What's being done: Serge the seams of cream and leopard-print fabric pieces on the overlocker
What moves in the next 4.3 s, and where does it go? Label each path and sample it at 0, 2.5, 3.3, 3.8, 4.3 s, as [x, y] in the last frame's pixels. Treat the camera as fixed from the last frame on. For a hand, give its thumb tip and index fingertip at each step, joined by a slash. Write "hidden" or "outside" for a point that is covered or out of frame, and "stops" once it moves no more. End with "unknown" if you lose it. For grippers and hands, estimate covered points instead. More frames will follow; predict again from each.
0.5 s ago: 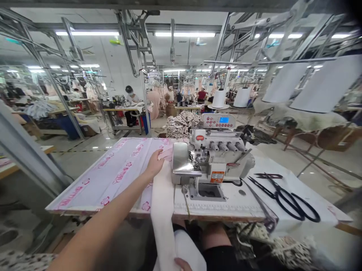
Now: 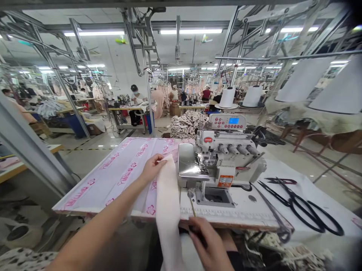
cream fabric piece: [169, 207] hidden hidden [189, 198] [189, 198]
right hand: [192, 235]/[187, 219] outside outside outside outside

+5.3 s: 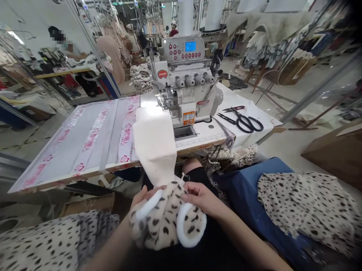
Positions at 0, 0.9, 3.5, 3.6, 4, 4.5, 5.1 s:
cream fabric piece: [156, 143] [156, 143] [168, 140] [167, 136] [167, 132] hidden hidden
leopard-print fabric piece with ears: [167, 217] [165, 211] [138, 159] [140, 155] [140, 150] [150, 147] [154, 145]
left hand: [151, 185]/[169, 190] [131, 200]/[135, 192] [139, 115]/[138, 110] [141, 114]/[141, 113] [134, 102]/[136, 106] [157, 116]/[154, 118] [158, 113]/[154, 117]
right hand: [184, 197]/[187, 199] [192, 193]/[193, 187] [171, 179]/[164, 178] unknown

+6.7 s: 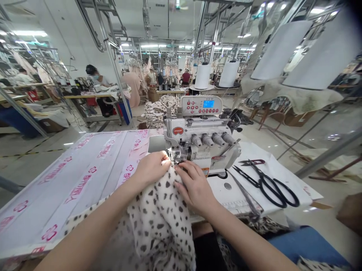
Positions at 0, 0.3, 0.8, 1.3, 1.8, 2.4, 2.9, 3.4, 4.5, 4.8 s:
cream fabric piece: hidden [186, 206] hidden hidden hidden [195, 266] [187, 264] outside outside outside
leopard-print fabric piece with ears: [158, 218] [154, 222] [156, 218] [156, 214] [154, 212] [152, 210] [154, 206] [154, 205] [129, 253] [140, 250]
left hand: [167, 161]/[165, 165] [169, 164]/[163, 167] [169, 163]/[161, 168] [167, 161]/[161, 165] [163, 155]/[156, 158] [162, 143]/[160, 146] [160, 131]/[159, 131] outside/[147, 270] outside outside
right hand: [179, 184]/[177, 170] [179, 208]/[177, 212] [183, 234]/[193, 249] [181, 233]/[200, 245] [180, 242]/[196, 255] [181, 229]/[194, 242] [177, 197]/[181, 198] outside/[164, 257] outside outside

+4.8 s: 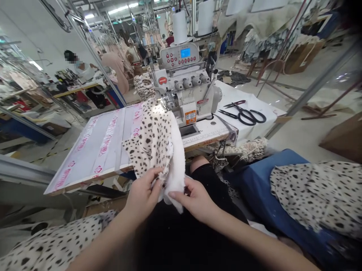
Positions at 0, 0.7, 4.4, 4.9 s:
cream fabric piece: [177, 162] [179, 149] [121, 138] [122, 134]
leopard-print fabric piece with ears: [150, 143] [156, 144] [149, 128] [148, 123]
left hand: [160, 179]/[163, 171] [168, 185]/[174, 180] unknown
right hand: [170, 193]/[170, 191] [174, 183]/[172, 192] [184, 138]/[179, 148] [175, 140]/[171, 146]

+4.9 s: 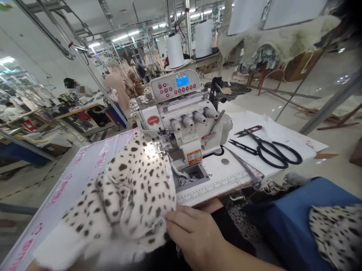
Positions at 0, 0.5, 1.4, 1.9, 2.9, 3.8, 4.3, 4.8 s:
cream fabric piece: [74, 245] [142, 249] [150, 231] [151, 226] [154, 212] [151, 226] [157, 211] [158, 208]
leopard-print fabric piece with ears: [130, 192] [151, 189] [136, 173] [138, 171] [137, 160] [137, 158] [138, 155] [136, 152]
right hand: [173, 227]/[167, 235] [178, 224]/[168, 235] [177, 198]/[166, 206] [177, 189]/[165, 197] [175, 170]/[163, 174] [150, 193]/[150, 187] [169, 186]/[171, 171] [172, 182]/[166, 165]

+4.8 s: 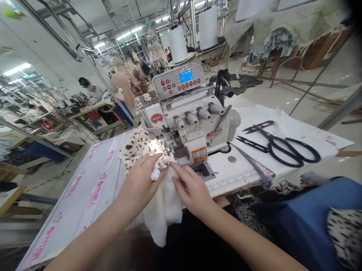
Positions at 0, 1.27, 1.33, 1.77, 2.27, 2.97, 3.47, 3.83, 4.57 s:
cream fabric piece: [163, 205] [165, 208] [165, 208] [170, 198] [166, 230] [165, 213] [172, 200] [179, 223] [177, 217]
leopard-print fabric piece with ears: [140, 151] [135, 153] [135, 153] [139, 156] [137, 165] [132, 173] [133, 169] [141, 172] [142, 169]
left hand: [162, 169]/[162, 156] [168, 165]/[171, 163] [169, 165]/[171, 162] [142, 189]/[142, 181] [150, 197]/[148, 189] [132, 197]/[125, 177] [151, 197]/[144, 206] [166, 211]/[167, 212] [163, 182]/[172, 170]
right hand: [176, 180]/[170, 163] [173, 177]/[173, 179] [173, 177]/[174, 180] [172, 199]/[172, 193] [152, 195]/[147, 190] [157, 200]/[151, 186] [144, 207]/[137, 185] [177, 187]/[165, 182] [170, 187]/[171, 192]

